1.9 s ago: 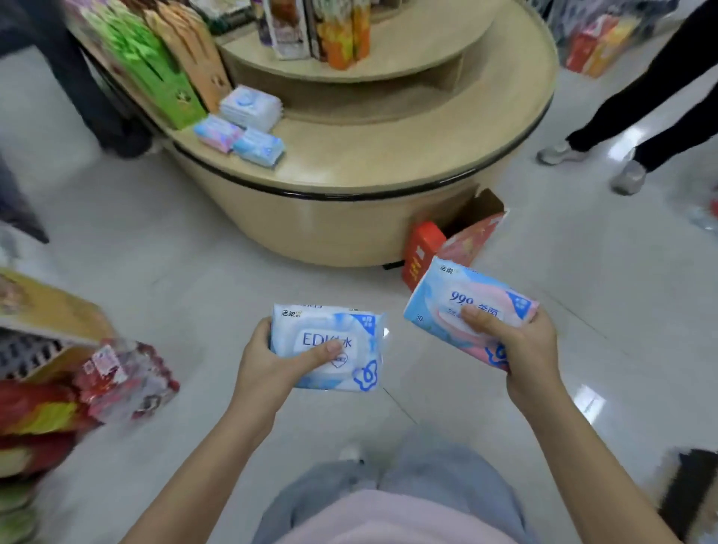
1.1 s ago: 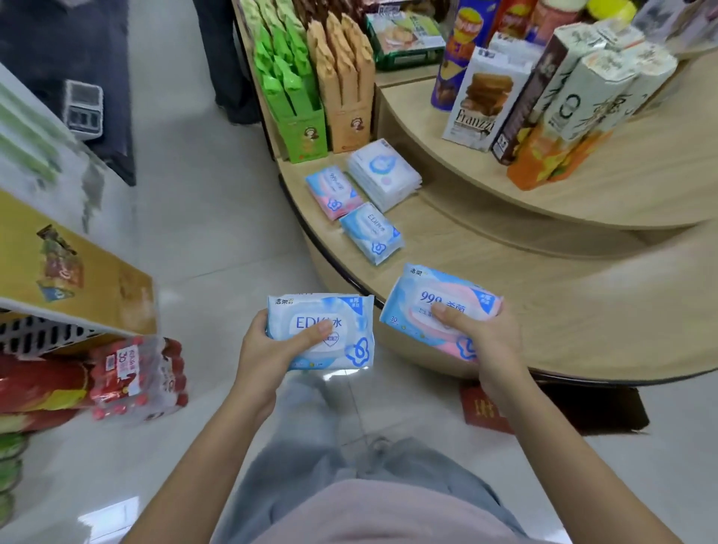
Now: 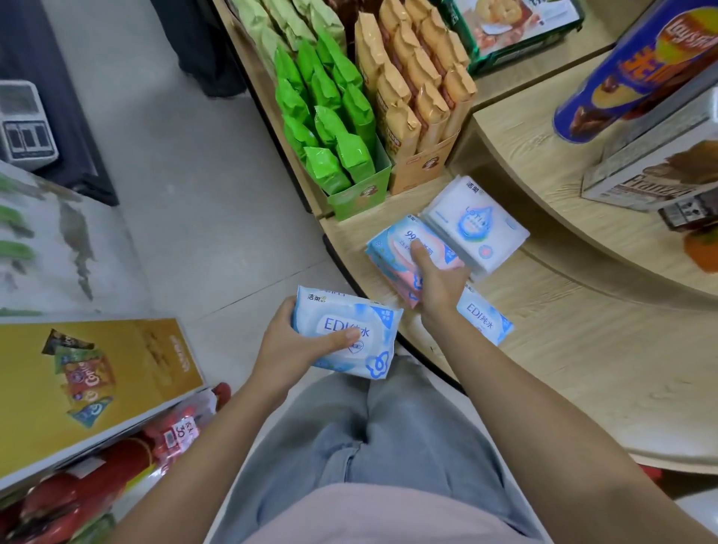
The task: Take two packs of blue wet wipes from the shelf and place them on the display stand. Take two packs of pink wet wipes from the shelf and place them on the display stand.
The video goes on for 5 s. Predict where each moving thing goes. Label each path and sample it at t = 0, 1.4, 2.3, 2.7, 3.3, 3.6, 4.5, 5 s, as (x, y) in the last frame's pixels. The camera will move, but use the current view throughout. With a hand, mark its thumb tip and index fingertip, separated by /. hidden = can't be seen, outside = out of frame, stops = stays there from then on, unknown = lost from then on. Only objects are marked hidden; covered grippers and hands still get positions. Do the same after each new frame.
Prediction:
blue EDI wet wipes pack: (347, 333) (491, 323) (488, 330) stops
left hand: (359, 341)/(329, 306) (494, 322)/(469, 292) (450, 456)/(446, 450) outside outside outside unknown
right hand: (413, 244)/(433, 250) (509, 326)/(517, 332) outside outside outside outside unknown

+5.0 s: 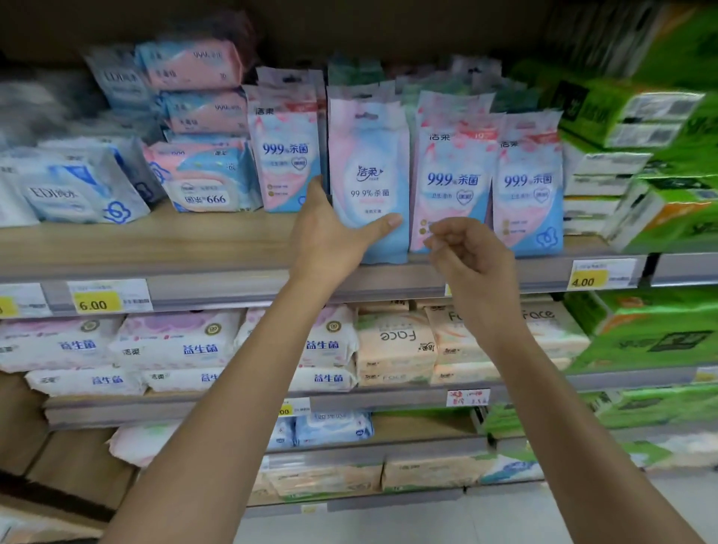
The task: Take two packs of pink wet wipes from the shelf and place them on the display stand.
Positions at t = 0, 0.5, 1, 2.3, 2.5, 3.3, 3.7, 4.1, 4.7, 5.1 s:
slim pastel blue wet wipes pouch: (370, 183) (293, 181) (229, 173) outside hidden hidden hidden hidden hidden hidden
slim pastel blue wet wipes pouch: hidden (365, 179) (349, 187) outside outside hidden hidden hidden hidden hidden
left hand: (397, 213)/(330, 179) (316, 212)/(277, 191) (254, 194)/(224, 180) outside unknown
right hand: (432, 241)/(429, 230) (377, 194)/(401, 163) (319, 207)/(391, 167) outside outside unknown

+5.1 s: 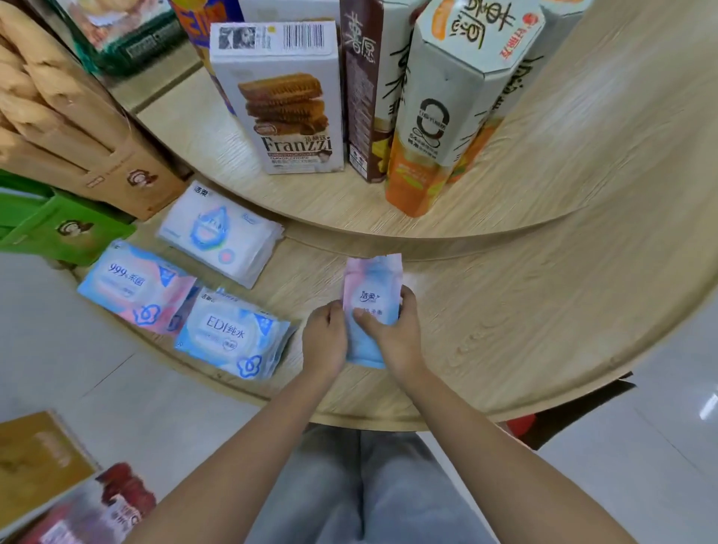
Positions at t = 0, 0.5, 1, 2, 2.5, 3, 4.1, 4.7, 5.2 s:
left hand: (336, 307)/(349, 319) (341, 318)/(351, 299) (324, 325)/(330, 323) outside outside outside unknown
right hand: (357, 314)/(387, 293) (351, 318)/(385, 293) (419, 327)/(414, 334) outside outside outside unknown

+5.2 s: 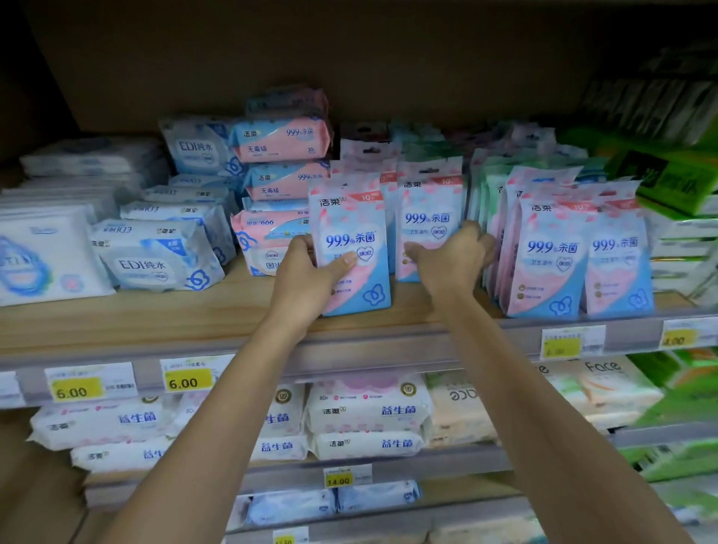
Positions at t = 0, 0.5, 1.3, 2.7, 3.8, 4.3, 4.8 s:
pink 99.9% wet wipes pouch: (350, 249) (334, 235) outside hidden hidden hidden hidden
pink 99.9% wet wipes pouch: (430, 221) (437, 219) outside hidden hidden hidden hidden
left hand: (350, 252)/(327, 245) (330, 246)/(314, 241) outside unknown
right hand: (407, 246)/(458, 230) (421, 239)/(456, 224) outside unknown

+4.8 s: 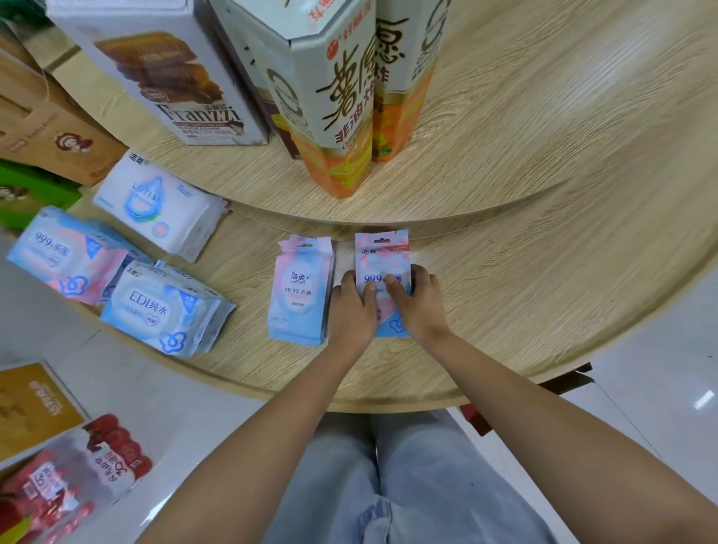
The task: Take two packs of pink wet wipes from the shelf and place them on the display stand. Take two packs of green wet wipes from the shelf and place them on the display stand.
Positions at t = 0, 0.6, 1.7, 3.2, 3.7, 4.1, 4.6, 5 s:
pink 99.9% wet wipes pouch: (384, 283) (384, 266) stops
left hand: (371, 280)/(361, 276) (353, 382)/(357, 382) outside unknown
right hand: (387, 276)/(397, 277) (446, 385)/(438, 385) outside unknown

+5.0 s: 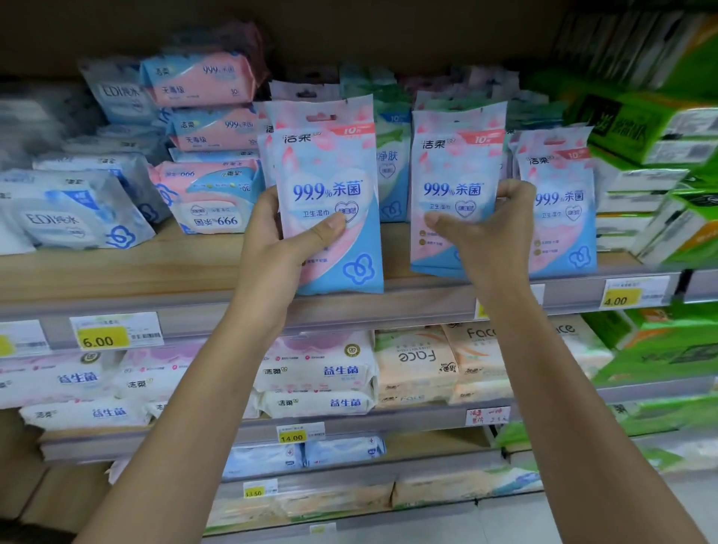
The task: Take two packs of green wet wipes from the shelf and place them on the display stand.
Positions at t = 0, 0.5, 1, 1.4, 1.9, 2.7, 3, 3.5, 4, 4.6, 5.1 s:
pink 99.9% wet wipes pouch: (328, 197) (222, 345) outside hidden hidden hidden hidden hidden hidden hidden hidden
pink 99.9% wet wipes pouch: (455, 192) (352, 320) outside hidden hidden hidden hidden hidden hidden hidden hidden
left hand: (339, 221)/(319, 192) (234, 377)/(210, 346) outside unknown
right hand: (424, 214)/(483, 192) (335, 342)/(347, 302) outside unknown

